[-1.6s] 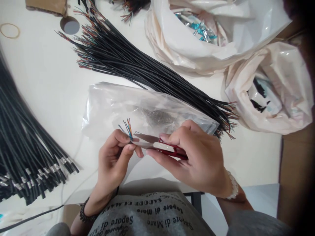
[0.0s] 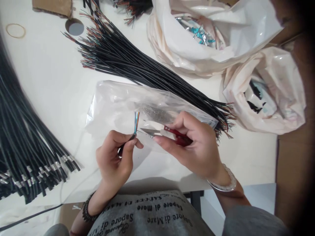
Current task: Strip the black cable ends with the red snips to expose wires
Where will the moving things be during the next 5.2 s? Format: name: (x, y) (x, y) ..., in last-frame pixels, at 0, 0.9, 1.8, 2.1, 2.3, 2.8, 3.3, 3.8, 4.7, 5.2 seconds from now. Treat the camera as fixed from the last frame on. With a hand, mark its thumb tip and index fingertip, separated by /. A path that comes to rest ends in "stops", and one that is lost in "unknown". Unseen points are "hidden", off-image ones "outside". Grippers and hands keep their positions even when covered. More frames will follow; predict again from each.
black cable with exposed colored wires: (129, 140) (141, 167) hidden hidden hidden hidden hidden hidden hidden hidden
red snips: (166, 133) (185, 190) hidden hidden hidden hidden hidden hidden hidden hidden
blue foil wrap piece: (135, 126) (153, 159) hidden hidden hidden hidden hidden hidden hidden hidden
left hand: (132, 139)/(131, 144) (149, 167)/(147, 170) unknown

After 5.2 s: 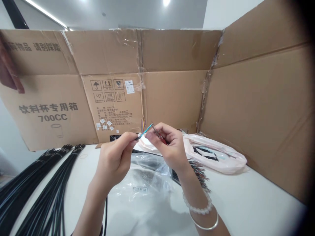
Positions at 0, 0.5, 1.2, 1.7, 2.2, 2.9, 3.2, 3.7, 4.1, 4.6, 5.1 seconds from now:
black cable with exposed colored wires: (137, 139) (137, 140) (134, 134) (145, 144) (134, 138) (142, 143) (140, 146) (139, 147) (141, 145) (143, 140) (155, 150)
red snips: (159, 135) (170, 127) (156, 145) (162, 139) (166, 136) (162, 139) (157, 144) (155, 139) (161, 143) (162, 126) (156, 128)
blue foil wrap piece: (146, 131) (148, 132) (138, 133) (135, 131) (131, 129) (143, 136) (142, 137) (141, 139) (143, 140) (147, 131) (155, 141)
left hand: (133, 141)/(138, 143) (131, 143)/(137, 146) (134, 137)/(137, 142) (145, 146)/(144, 159) (136, 133)/(137, 146) (141, 140)/(140, 156) (141, 143)/(136, 160) (139, 140)/(134, 159) (143, 140)/(136, 158) (146, 135)/(138, 151) (157, 145)/(154, 157)
right hand: (144, 132)/(151, 141) (158, 125)/(150, 124) (147, 141)/(148, 145) (150, 142)/(158, 147) (149, 134)/(150, 126) (149, 144)/(150, 145) (148, 146)/(147, 145) (142, 142)/(143, 142) (148, 144)/(145, 134) (149, 125)/(147, 129) (153, 134)/(148, 140)

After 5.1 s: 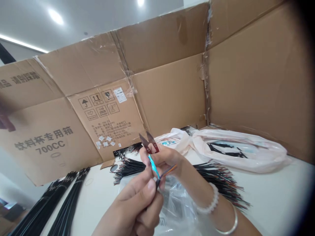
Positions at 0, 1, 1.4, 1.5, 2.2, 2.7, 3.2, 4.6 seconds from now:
black cable with exposed colored wires: (157, 184) (130, 152) (134, 155) (136, 162) (132, 156) (134, 155) (114, 154) (114, 158)
red snips: (151, 146) (151, 141) (152, 144) (157, 142) (150, 141) (148, 144) (154, 149) (142, 164)
blue foil wrap piece: (154, 167) (134, 148) (136, 149) (139, 153) (136, 146) (138, 144) (115, 143) (121, 145)
left hand: (156, 176)/(158, 192) (130, 157)/(129, 150) (136, 154)/(139, 171) (137, 157)/(138, 178) (133, 159)/(136, 168) (131, 160)/(134, 161) (114, 158)/(122, 162) (119, 159)/(121, 166)
right hand: (146, 161)/(145, 165) (133, 145)/(141, 149) (138, 145)/(142, 148) (139, 148)/(145, 151) (132, 145)/(138, 152) (129, 153)/(137, 152) (140, 150)/(149, 150) (128, 164)/(140, 174)

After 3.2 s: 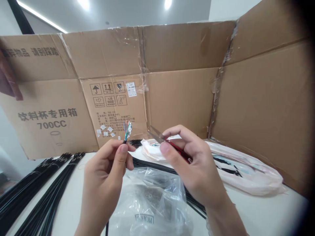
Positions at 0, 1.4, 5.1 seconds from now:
red snips: (170, 145) (153, 157) (109, 200)
blue foil wrap piece: (128, 132) (135, 135) hidden
right hand: (157, 143)/(162, 145) (142, 154)/(149, 166) (102, 193)/(104, 194)

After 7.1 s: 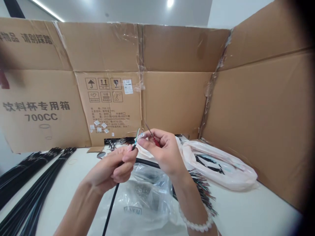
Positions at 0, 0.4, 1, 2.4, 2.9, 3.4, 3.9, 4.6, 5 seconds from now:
black cable with exposed colored wires: (133, 148) (135, 141) (138, 150) (123, 134) (111, 134) (101, 135) (105, 128) (133, 143) (139, 149)
red snips: (153, 137) (151, 135) (155, 142) (165, 140) (155, 135) (158, 140) (156, 124) (166, 133) (177, 135)
blue foil wrap piece: (136, 140) (140, 136) (144, 143) (149, 137) hidden hidden hidden hidden hidden
left hand: (135, 146)/(124, 162) (138, 142)/(134, 144) (136, 150)/(138, 160) (122, 137)/(124, 138) (112, 135)/(118, 136) (100, 136)/(111, 137) (105, 127)/(113, 130) (135, 140)/(135, 152) (140, 148)/(142, 157)
right hand: (136, 139)/(142, 143) (139, 135)/(142, 138) (142, 148)/(147, 146) (152, 136)/(149, 137) (153, 132)/(156, 130) (156, 138)/(160, 136) (149, 122)/(149, 125) (144, 131)/(141, 138) (147, 138)/(149, 151)

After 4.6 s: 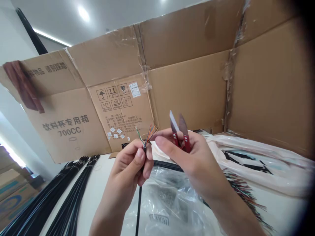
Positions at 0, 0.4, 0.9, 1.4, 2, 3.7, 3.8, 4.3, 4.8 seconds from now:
black cable with exposed colored wires: (144, 150) (153, 157) (147, 168) (137, 166) (157, 163) (128, 176) (128, 177) (131, 177) (129, 174)
red snips: (181, 134) (197, 137) (194, 147) (170, 159) (187, 131) (162, 180) (164, 178) (167, 166) (165, 172)
left hand: (146, 147)/(148, 160) (153, 156)/(157, 165) (146, 163)/(147, 166) (146, 166)/(130, 184) (164, 158)/(158, 154) (140, 176)/(137, 179) (137, 176)/(138, 179) (135, 170)/(133, 167) (135, 168)/(135, 167)
right hand: (154, 136)/(152, 144) (157, 145)/(163, 161) (161, 153)/(159, 160) (141, 167)/(142, 150) (159, 153)/(184, 150) (124, 188)/(122, 178) (120, 191)/(123, 179) (128, 178)/(128, 175) (126, 187)/(126, 177)

